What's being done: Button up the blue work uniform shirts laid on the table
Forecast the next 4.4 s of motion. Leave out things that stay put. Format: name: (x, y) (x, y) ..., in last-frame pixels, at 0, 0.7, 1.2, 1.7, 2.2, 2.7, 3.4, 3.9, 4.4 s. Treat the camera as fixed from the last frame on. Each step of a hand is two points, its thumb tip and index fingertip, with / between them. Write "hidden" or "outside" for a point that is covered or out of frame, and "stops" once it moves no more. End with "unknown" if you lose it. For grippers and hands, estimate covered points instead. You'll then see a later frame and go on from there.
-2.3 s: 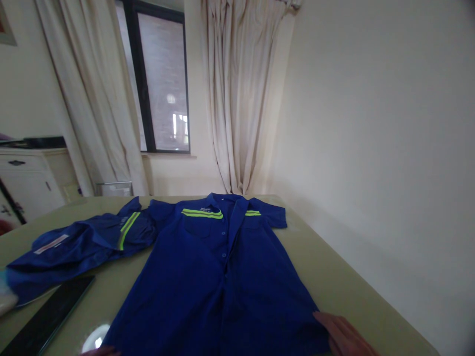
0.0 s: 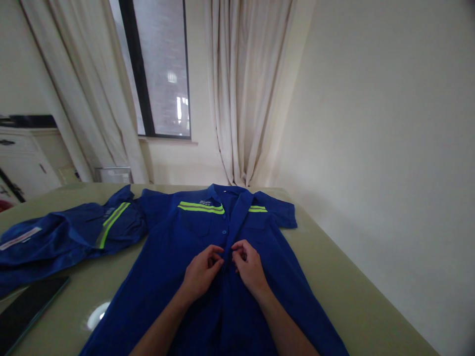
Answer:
left hand: (222, 260)/(223, 253) (228, 256)/(224, 256) (227, 262)/(226, 257) (222, 254)/(224, 255) (219, 258)/(230, 255) (220, 258)/(225, 260) (219, 253)/(227, 255) (218, 253)/(225, 254) (223, 250)/(226, 255)
right hand: (231, 251)/(231, 249) (239, 254)/(231, 255) (237, 257)/(227, 254) (237, 259)/(227, 255) (224, 257)/(227, 252) (230, 257)/(228, 258) (226, 251)/(225, 257) stops

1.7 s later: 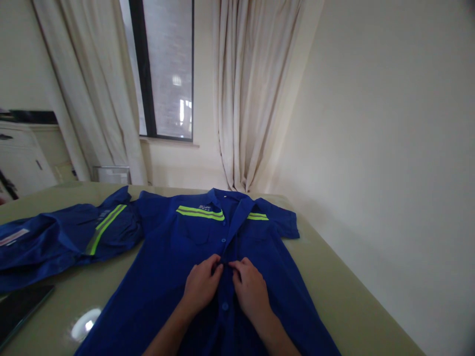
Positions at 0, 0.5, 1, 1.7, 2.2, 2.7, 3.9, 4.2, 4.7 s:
blue work shirt with reflective stripes: (220, 281) (221, 284) (221, 285) (217, 281) (215, 282) (217, 286) (214, 315) (219, 315) (222, 302)
left hand: (221, 264)/(223, 265) (218, 268)/(229, 266) (219, 269)/(224, 271) (218, 263)/(227, 266) (217, 263)/(224, 265) (223, 261)/(226, 266) (220, 289)/(225, 287) (229, 298)/(227, 298) (222, 266)/(222, 270)
right hand: (237, 270)/(227, 265) (223, 268)/(227, 262) (230, 268)/(227, 269) (226, 262)/(224, 268) (224, 263)/(224, 267) (226, 264)/(226, 267) (227, 268)/(227, 276) (231, 264)/(234, 268) (231, 260)/(235, 266)

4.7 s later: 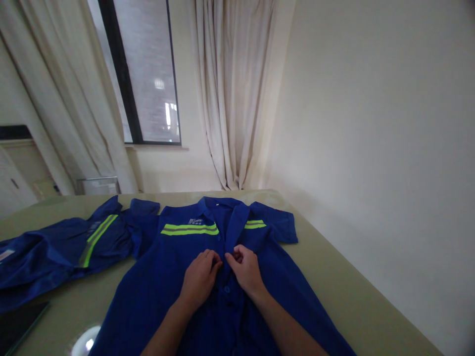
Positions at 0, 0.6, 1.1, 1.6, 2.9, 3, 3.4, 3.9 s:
left hand: (218, 262)/(219, 265) (217, 264)/(222, 265) (215, 261)/(221, 266) (214, 260)/(218, 262) (217, 264)/(221, 261) (216, 265)/(220, 261) (217, 261)/(222, 262) (215, 275)/(221, 258)
right hand: (227, 254)/(231, 260) (225, 264)/(221, 265) (226, 266)/(220, 267) (223, 268)/(220, 265) (224, 261)/(224, 261) (224, 260)/(224, 261) (223, 258)/(222, 262) (223, 240)/(226, 244)

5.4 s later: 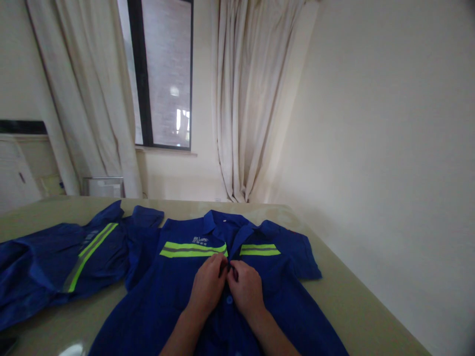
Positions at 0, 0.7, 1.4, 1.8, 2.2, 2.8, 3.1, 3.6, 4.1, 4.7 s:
blue work shirt with reflective stripes: (223, 320) (224, 344) (226, 345) (225, 342) (225, 340) outside outside outside outside (221, 352)
left hand: (223, 267)/(227, 267) (229, 259)/(229, 262) (227, 263)/(228, 262) (225, 270)/(231, 262) (219, 261)/(224, 256) (228, 310)/(226, 286) (220, 284)/(222, 286) (220, 269)/(224, 253) (221, 266)/(229, 249) (223, 265)/(229, 265)
right hand: (233, 270)/(226, 269) (231, 265)/(227, 262) (232, 262)/(229, 264) (233, 260)/(231, 264) (235, 262)/(229, 253) (240, 260)/(243, 263) (240, 264)/(237, 264) (247, 263)/(245, 259) (240, 257)/(238, 261) (236, 265)/(236, 265)

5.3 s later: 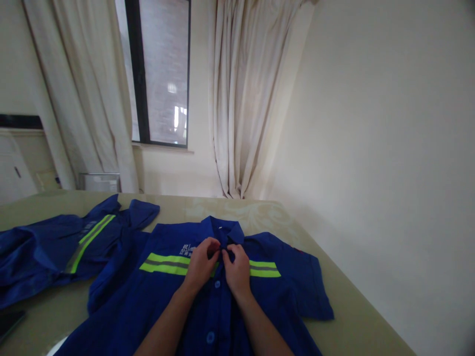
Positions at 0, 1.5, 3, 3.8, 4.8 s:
blue work shirt with reflective stripes: (209, 329) (209, 332) (209, 337) (207, 333) (201, 317)
left hand: (218, 251)/(220, 247) (219, 248)/(220, 250) (219, 249)/(221, 248) (213, 252)/(218, 241) (217, 240)/(214, 232)
right hand: (226, 251)/(223, 250) (227, 249)/(221, 251) (226, 250)/(224, 250) (226, 245)/(223, 242) outside/(214, 328)

